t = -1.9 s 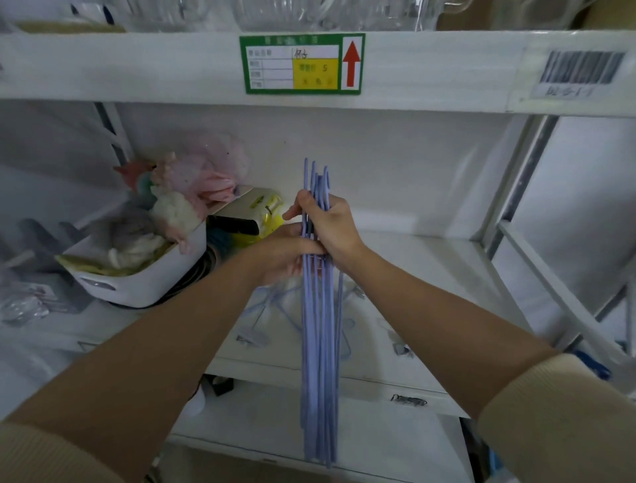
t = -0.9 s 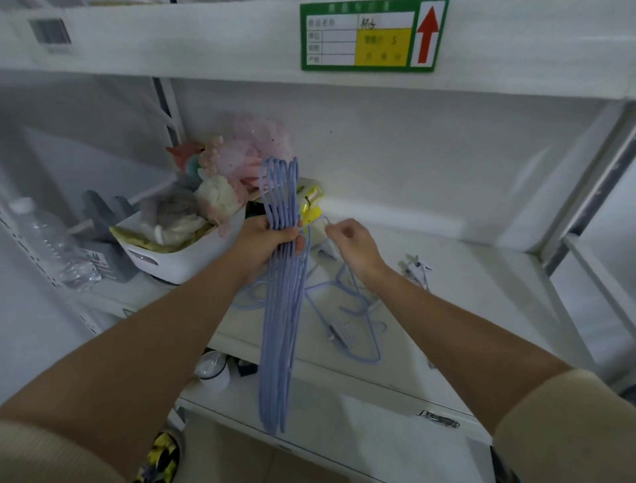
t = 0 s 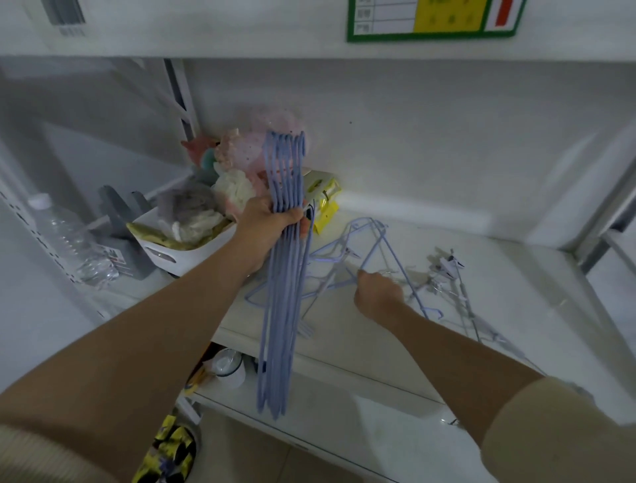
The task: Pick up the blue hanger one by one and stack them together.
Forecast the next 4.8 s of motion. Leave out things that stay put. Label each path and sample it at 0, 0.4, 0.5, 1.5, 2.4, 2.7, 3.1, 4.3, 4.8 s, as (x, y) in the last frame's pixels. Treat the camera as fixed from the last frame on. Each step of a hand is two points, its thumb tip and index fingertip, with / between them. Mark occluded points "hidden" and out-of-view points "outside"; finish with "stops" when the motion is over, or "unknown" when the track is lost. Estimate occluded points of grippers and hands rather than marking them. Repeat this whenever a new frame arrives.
bundle of blue hangers: (283, 274) (304, 265) (306, 262) (325, 271) (336, 269) (337, 270) (335, 271) (354, 298) (283, 302)
single blue hanger: (383, 274) (413, 268) (419, 270) (462, 252) (490, 269) (512, 261) (485, 279) hidden hidden
left hand: (299, 209)/(303, 209) (320, 199)/(326, 201) (324, 194)/(329, 196) (349, 200)/(356, 204) (373, 213)/(386, 213) (374, 212)/(386, 213) (368, 214)/(378, 215) (371, 233)/(377, 227) (303, 232)/(304, 226)
right hand: (366, 286)/(364, 281) (401, 291)/(401, 290) (413, 290)/(415, 288) (461, 234)/(477, 263) (510, 248)/(501, 248) (481, 219)/(504, 253) (493, 214)/(491, 239) (356, 192)/(348, 210) (346, 260)/(353, 230)

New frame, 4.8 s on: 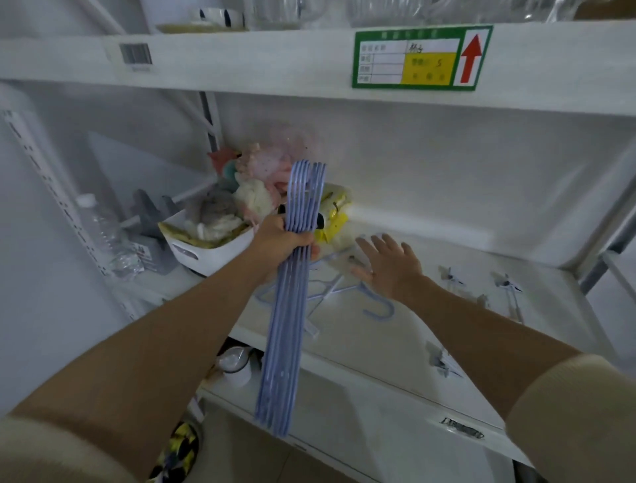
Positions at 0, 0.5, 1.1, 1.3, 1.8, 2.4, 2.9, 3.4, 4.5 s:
bundle of blue hangers: (292, 297) (294, 297) (294, 291) (294, 290) (308, 281) (336, 288) (344, 286) (352, 282) (370, 288)
single blue hanger: (333, 276) (333, 276) (353, 278) (366, 262) (444, 194) (492, 225) (484, 210) (514, 202) (460, 290)
metal hanger with clips: (328, 294) (328, 294) (328, 294) (341, 277) (388, 265) stops
left hand: (313, 235)/(314, 230) (313, 244)/(315, 242) (313, 237)/(315, 230) (313, 233)/(313, 227) (329, 224)/(328, 221) (363, 233)/(363, 226) (369, 233)/(371, 227) (375, 230)/(374, 226) (394, 234)/(394, 228)
right hand: (351, 264)/(358, 237) (353, 293)/(352, 275) (359, 293)/(350, 286) (368, 275)/(358, 273) (421, 240)/(421, 240) (467, 265)/(468, 264) (482, 286)/(480, 282) (484, 251)/(481, 251) (464, 221)/(444, 217)

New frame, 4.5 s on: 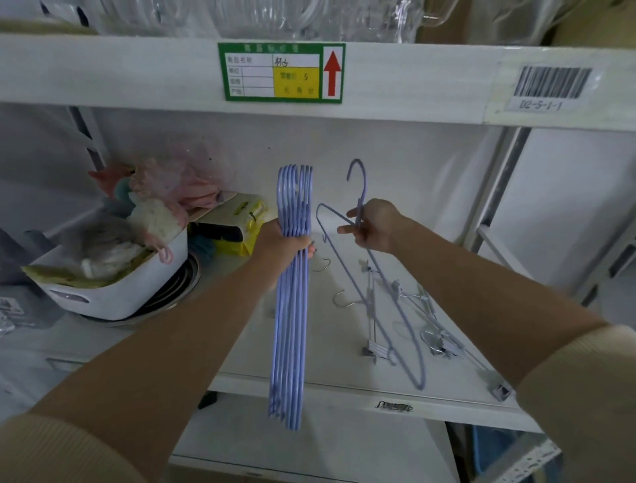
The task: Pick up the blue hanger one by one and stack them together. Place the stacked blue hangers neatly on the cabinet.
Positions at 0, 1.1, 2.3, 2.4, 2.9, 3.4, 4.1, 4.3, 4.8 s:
bundle of blue hangers: (291, 297) (337, 305) (330, 287) (329, 285) (346, 256) (352, 259) (365, 263) (370, 267) (408, 265)
left hand: (307, 240)/(306, 234) (353, 245)/(354, 233) (374, 239)/(376, 240) (375, 242)/(374, 243) (336, 247)/(337, 215) (334, 227)/(336, 223) (350, 231)/(338, 242) (358, 237)/(348, 246) (404, 223)/(392, 225)
right hand: (367, 219)/(349, 217) (340, 215)/(318, 224) (341, 176)/(329, 179) (343, 175)/(326, 173) (339, 163)/(333, 169) (339, 180)/(350, 188) (391, 244)/(398, 248) (399, 247)/(404, 250) (440, 249)/(441, 259)

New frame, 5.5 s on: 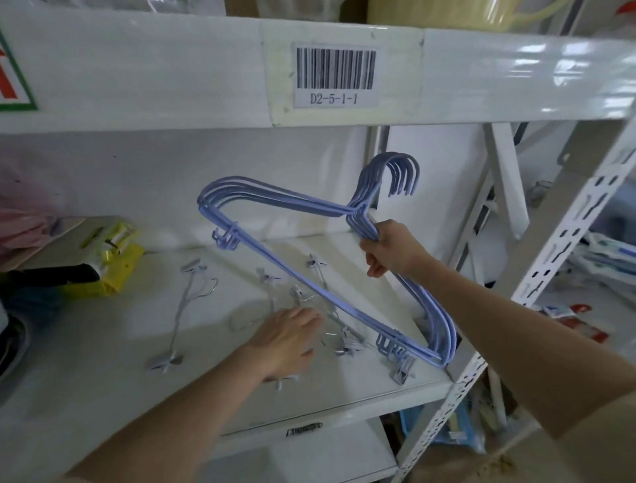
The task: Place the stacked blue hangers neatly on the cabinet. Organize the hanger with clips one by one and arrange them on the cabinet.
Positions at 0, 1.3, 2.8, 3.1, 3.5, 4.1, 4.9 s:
bundle of blue hangers: (333, 254) (349, 286) (345, 308) (344, 309) (346, 308) (345, 302) (345, 302)
metal hanger with clips: (275, 327) (216, 332) stops
metal hanger with clips: (350, 332) (350, 332) (350, 332) (350, 332) (350, 332) (234, 349) (242, 327)
left hand: (313, 347)/(320, 322) (343, 310)/(326, 304) (323, 305)/(314, 305) (320, 309)/(313, 312) (308, 304)/(304, 314) (181, 335)/(186, 347) (180, 324)/(188, 330)
right hand: (368, 244)/(370, 254) (368, 278)/(367, 278) (370, 308)/(374, 301) (373, 308)/(374, 299) (362, 309)/(369, 297) (236, 326)/(233, 316) (257, 325)/(247, 331)

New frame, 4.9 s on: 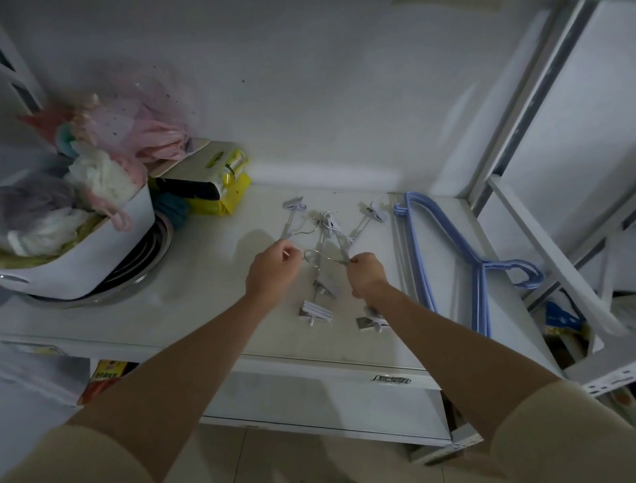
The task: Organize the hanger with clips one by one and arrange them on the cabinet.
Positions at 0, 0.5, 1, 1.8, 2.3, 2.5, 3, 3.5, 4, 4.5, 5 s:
metal hanger with clips: (319, 267) (319, 267) (319, 267) (319, 267) (319, 267) (319, 267) (319, 267) (319, 267) (310, 271) (349, 258) (274, 266)
metal hanger with clips: (351, 246) (351, 246) (351, 246) (348, 272) (344, 250) (301, 256) (243, 268) (253, 271) (256, 278) (265, 279) (260, 267)
metal hanger with clips: (350, 269) (334, 277) (304, 295) (274, 308) (256, 278) (259, 271) (235, 284) (243, 284) (247, 289) (253, 291) (254, 285)
left hand: (295, 253)/(300, 260) (315, 260)/(310, 252) (306, 261)/(320, 280) (280, 291)/(290, 292) (259, 256)/(268, 257) (264, 243)/(276, 244) (246, 248)/(249, 255) (253, 257)/(255, 253) (257, 264)/(261, 257) (266, 262)/(267, 257) (261, 249)/(272, 239)
right hand: (359, 271)/(349, 274) (339, 279)/(329, 276) (317, 295)/(306, 302) (347, 278)/(349, 271) (343, 249)/(333, 252) (303, 256)/(291, 266) (248, 271)/(245, 271) (303, 258)/(297, 254) (308, 270)/(307, 258) (348, 246)/(346, 245) (272, 248)/(274, 242)

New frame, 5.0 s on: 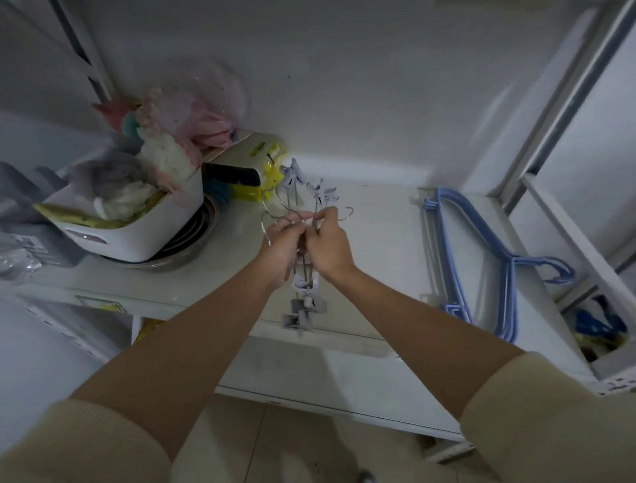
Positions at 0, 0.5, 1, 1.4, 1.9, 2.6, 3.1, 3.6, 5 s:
metal hanger with clips: (317, 225) (317, 225) (315, 227) (359, 232) (307, 232) (297, 228) hidden hidden hidden
metal hanger with clips: (312, 244) (286, 237) (289, 236) (304, 234) (323, 260) (333, 233) hidden hidden hidden
metal hanger with clips: (300, 244) (278, 241) (281, 237) (294, 242) (311, 259) (318, 239) hidden hidden hidden
metal hanger with clips: (294, 259) (271, 254) (273, 254) (282, 253) (295, 268) (295, 254) (265, 247) (263, 247) (260, 252)
left hand: (302, 227)/(313, 218) (279, 219)/(289, 227) (283, 224)/(289, 229) (300, 223)/(304, 230) (311, 238)/(317, 244) (307, 221)/(311, 214) (280, 234)/(283, 242) (265, 234)/(265, 239) (255, 249)/(256, 247)
right hand: (313, 226)/(315, 222) (318, 221)/(319, 224) (340, 218)/(338, 217) (357, 194)/(347, 208) (304, 201)/(297, 223) (313, 215)/(293, 225) (292, 229)/(284, 229) (282, 242)/(277, 238) (299, 247)/(302, 243)

